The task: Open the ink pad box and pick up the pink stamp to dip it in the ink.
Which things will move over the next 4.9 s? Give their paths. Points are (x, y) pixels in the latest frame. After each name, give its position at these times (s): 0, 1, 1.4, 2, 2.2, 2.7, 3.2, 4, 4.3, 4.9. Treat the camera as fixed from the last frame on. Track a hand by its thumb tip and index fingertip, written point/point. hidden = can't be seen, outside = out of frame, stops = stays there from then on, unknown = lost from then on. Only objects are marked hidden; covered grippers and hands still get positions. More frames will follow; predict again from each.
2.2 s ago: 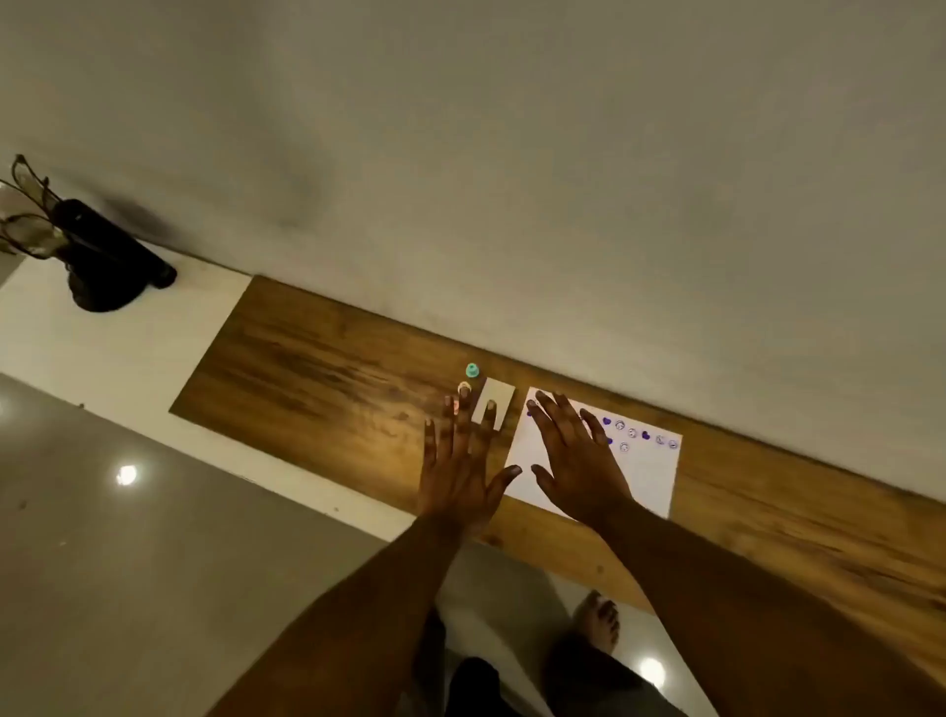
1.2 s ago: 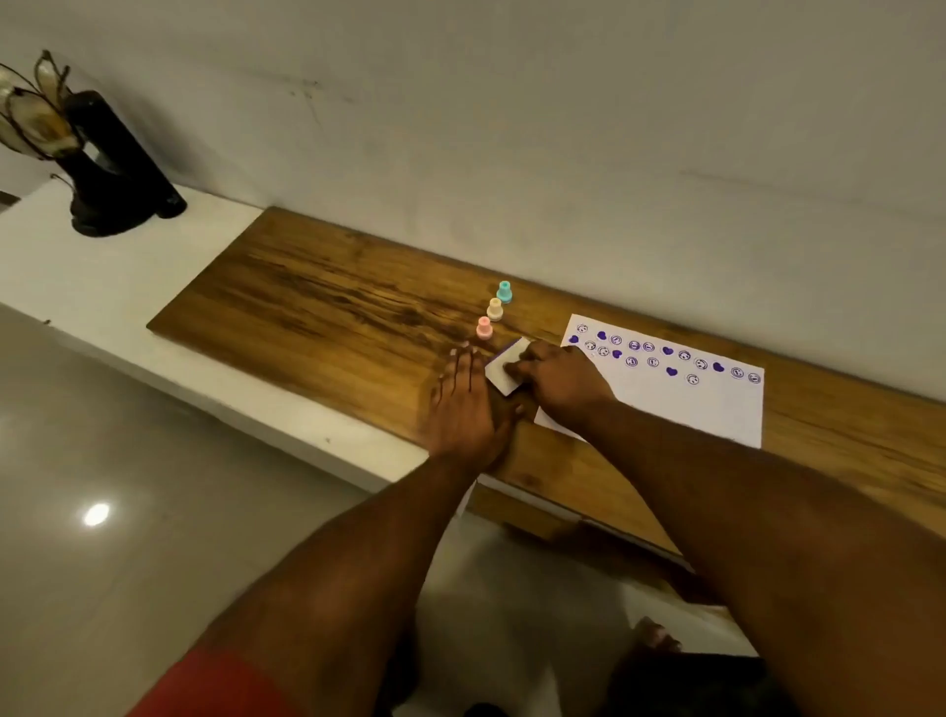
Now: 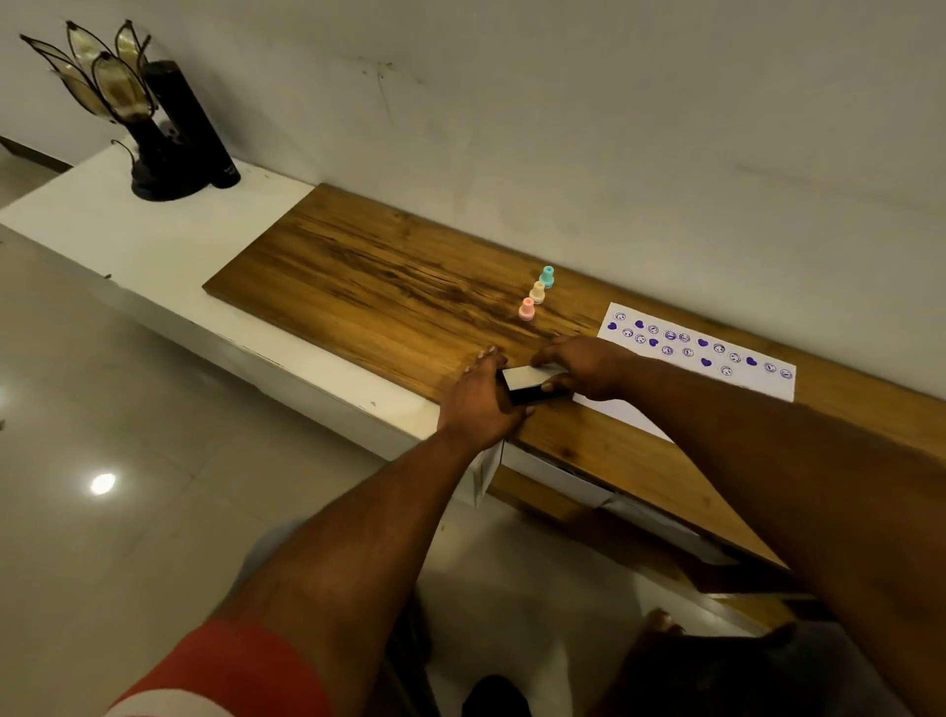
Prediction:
ink pad box with white lid: (532, 384) (531, 368) (533, 368) (522, 374) (518, 381) (541, 347) (541, 347) (541, 347) (539, 356) (535, 373)
pink stamp: (526, 309) (526, 309) (526, 309) (487, 311) (470, 328) (479, 365) (476, 375) (478, 372) (483, 373) (558, 367)
left hand: (535, 408)/(505, 361) (539, 403)/(504, 346) (539, 402)/(508, 346) (533, 406)/(499, 349) (530, 409)/(498, 353) (484, 387)/(460, 360) (476, 382)/(472, 380) (478, 383)/(466, 361) (484, 383)/(474, 365) (544, 399)/(518, 352)
right hand: (545, 385)/(533, 362) (538, 339)/(531, 323) (547, 304)/(548, 296) (489, 306)/(494, 306) (471, 325)/(478, 326) (479, 362)/(479, 355) (475, 360)/(491, 370) (473, 368)/(492, 371) (480, 366)/(496, 370) (551, 365)/(562, 365)

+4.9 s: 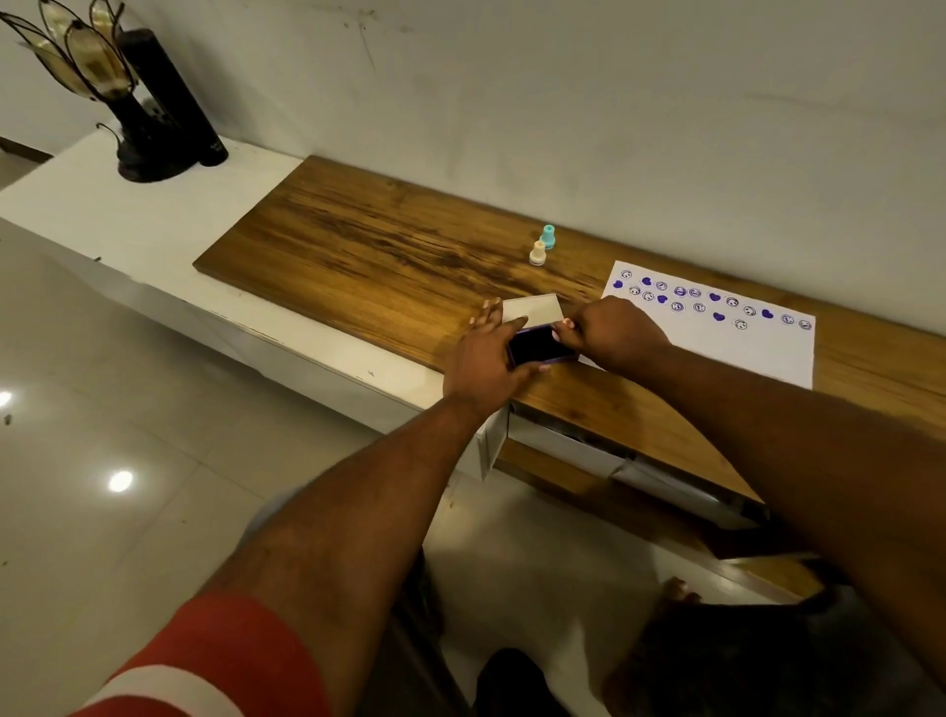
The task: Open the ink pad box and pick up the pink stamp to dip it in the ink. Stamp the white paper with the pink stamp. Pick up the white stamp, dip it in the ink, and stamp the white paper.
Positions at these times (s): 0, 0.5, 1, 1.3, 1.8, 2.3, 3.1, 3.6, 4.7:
pink stamp: (562, 328) (575, 320) (589, 311) (598, 305) (772, 328) (772, 319) (813, 302) (842, 290) (478, 339)
left hand: (548, 359)/(520, 313) (547, 359)/(523, 323) (549, 360)/(522, 323) (580, 354)/(540, 308) (746, 359)/(719, 319) (734, 367)/(703, 328) (736, 370)/(701, 328) (728, 335)/(695, 290) (488, 351)/(464, 340)
right hand: (554, 323)/(566, 325) (532, 300)/(551, 308) (535, 346)/(554, 337) (594, 296)/(610, 318) (775, 320)/(794, 356) (775, 307)/(794, 339) (764, 313)/(780, 327) (860, 275)/(821, 308) (474, 330)/(479, 322)

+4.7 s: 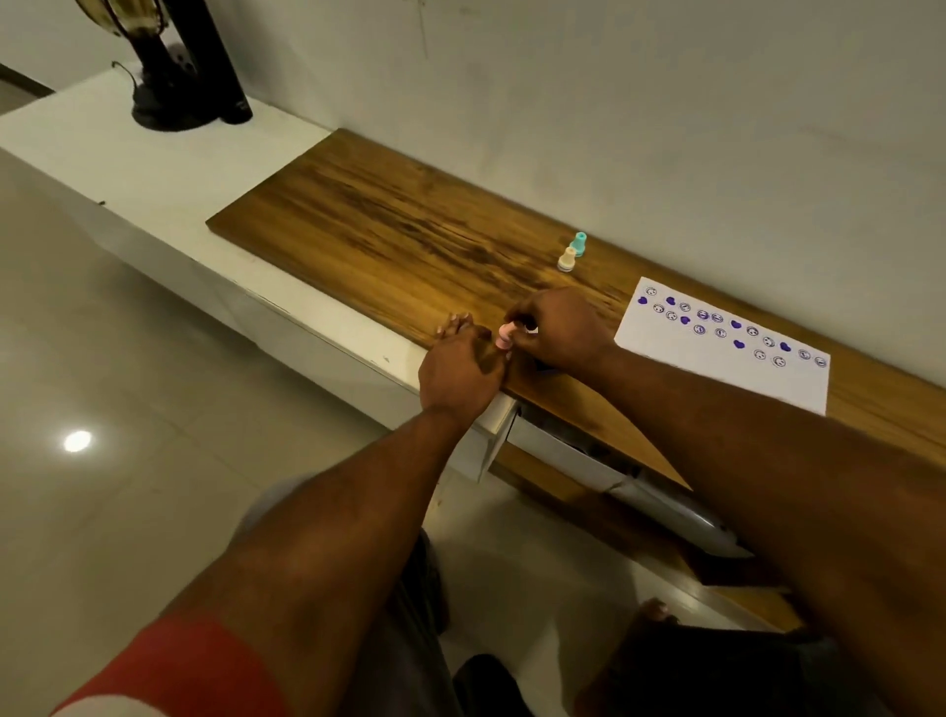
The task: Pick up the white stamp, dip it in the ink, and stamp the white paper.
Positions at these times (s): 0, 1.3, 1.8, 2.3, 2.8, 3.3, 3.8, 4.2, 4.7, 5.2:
pink stamp: (506, 336) (505, 306) stops
white stamp: (568, 260) (568, 260) (567, 259) (493, 262) (528, 323) (530, 333) (549, 336) (581, 332) (580, 330) hidden
left hand: (513, 350)/(488, 335) (512, 333)/(482, 308) (503, 322)/(477, 294) (495, 314)/(465, 288) (527, 340)/(515, 313) (530, 361)/(520, 341) (521, 363)/(501, 341) (565, 371)/(546, 321) (564, 362)/(543, 330) (561, 361)/(540, 337)
right hand: (503, 326)/(507, 319) (500, 304)/(513, 299) (559, 267)/(577, 246) (489, 259)/(501, 255) (524, 322)/(534, 318) (524, 331)/(541, 345) (547, 335)/(560, 334) (586, 326)/(595, 319) (586, 323)/(598, 323) (574, 358)/(588, 337)

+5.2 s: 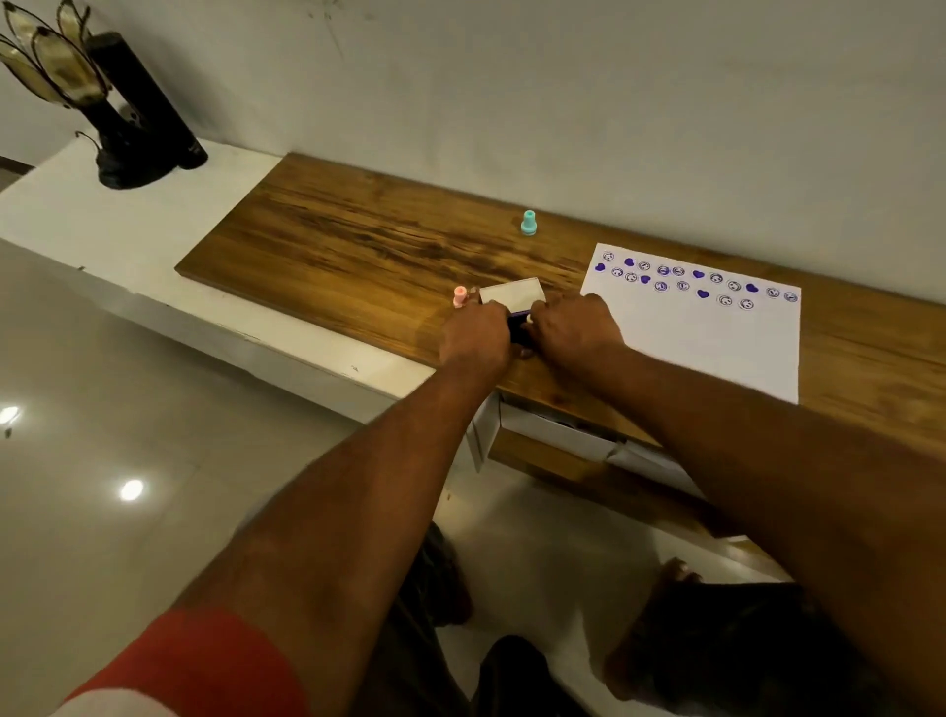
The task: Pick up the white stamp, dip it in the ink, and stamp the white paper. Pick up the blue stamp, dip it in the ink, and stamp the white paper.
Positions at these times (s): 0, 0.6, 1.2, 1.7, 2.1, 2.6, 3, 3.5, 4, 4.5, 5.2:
white stamp: hidden hidden (777, 301) (772, 297) (787, 283) (803, 279) (817, 276) (834, 271) (647, 281) (479, 331) (467, 332)
left hand: (520, 343)/(497, 323) (526, 345)/(502, 318) (731, 332)/(709, 300) (721, 336)/(697, 318) (729, 338)/(699, 314) (728, 338)/(699, 312) (729, 338)/(699, 314) (726, 337)/(702, 313) (584, 320)/(571, 307) (468, 347)/(446, 333) (470, 347)/(459, 337)
right hand: (532, 338)/(543, 315) (531, 304)/(554, 312) (781, 291)/(791, 320) (772, 290)/(786, 318) (784, 278)/(793, 304) (764, 300)/(779, 310) (761, 299)/(778, 309) (845, 262)/(817, 292) (654, 272)/(644, 296) (475, 333)/(485, 321) (463, 336)/(479, 329)

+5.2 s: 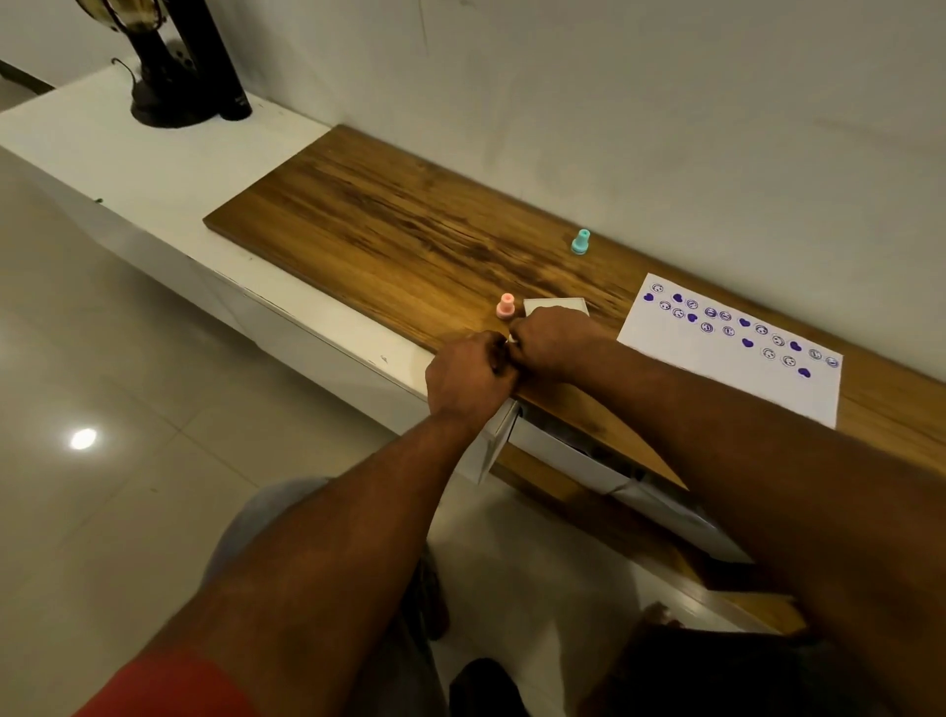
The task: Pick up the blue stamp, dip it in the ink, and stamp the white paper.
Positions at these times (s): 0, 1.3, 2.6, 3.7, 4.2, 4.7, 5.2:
ink pad box with white lid: (556, 308) (556, 308) (556, 308) (556, 308) (556, 308) (563, 333) (563, 333)
white stamp: (510, 340) (478, 303) stops
blue stamp: (581, 241) (579, 240) (525, 321) (518, 346) (540, 322) (607, 336) (597, 278)
left hand: (514, 356)/(503, 343) (477, 302)/(430, 258) (521, 332)/(506, 315) (517, 356)/(509, 334) (525, 357)/(515, 333) (570, 352)/(547, 304) (575, 357)/(557, 319)
right hand: (508, 343)/(522, 339) (575, 249)/(592, 227) (519, 321)/(524, 315) (516, 337)/(528, 338) (536, 321)/(551, 321) (597, 330)/(608, 336) (586, 269)/(610, 287)

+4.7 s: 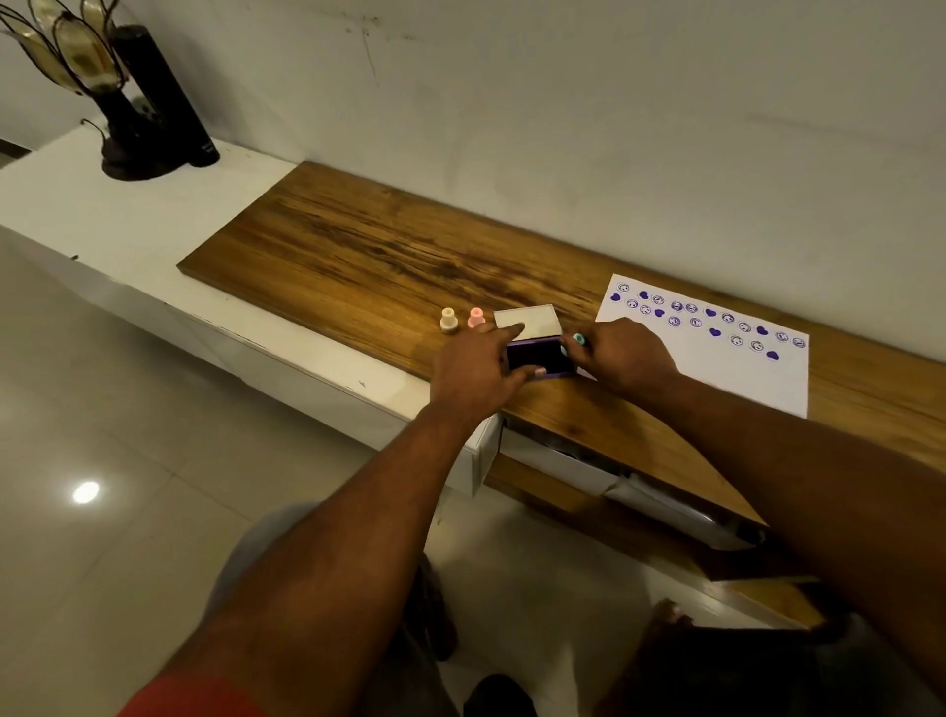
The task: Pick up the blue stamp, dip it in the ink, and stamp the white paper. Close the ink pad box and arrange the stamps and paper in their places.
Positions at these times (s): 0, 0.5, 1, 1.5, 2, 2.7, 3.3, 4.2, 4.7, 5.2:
blue stamp: (578, 340) (560, 285) (643, 308) (726, 332) (818, 355) (825, 340) (831, 328) (728, 308) (503, 337) (487, 354)
left hand: (540, 359)/(513, 315) (547, 363)/(526, 328) (550, 364)/(525, 337) (641, 372)/(615, 334) (779, 390)/(743, 364) (784, 393)/(744, 363) (781, 390)/(742, 363) (655, 359)/(642, 339) (489, 370)/(460, 350) (488, 365)/(470, 351)
right hand: (564, 336)/(577, 340) (544, 278)/(571, 293) (550, 361)/(563, 351) (706, 325)/(733, 360) (808, 347)/(816, 380) (795, 340)/(809, 351) (832, 311)/(824, 345) (722, 309)/(727, 302) (504, 343)/(506, 326) (485, 353)/(486, 335)

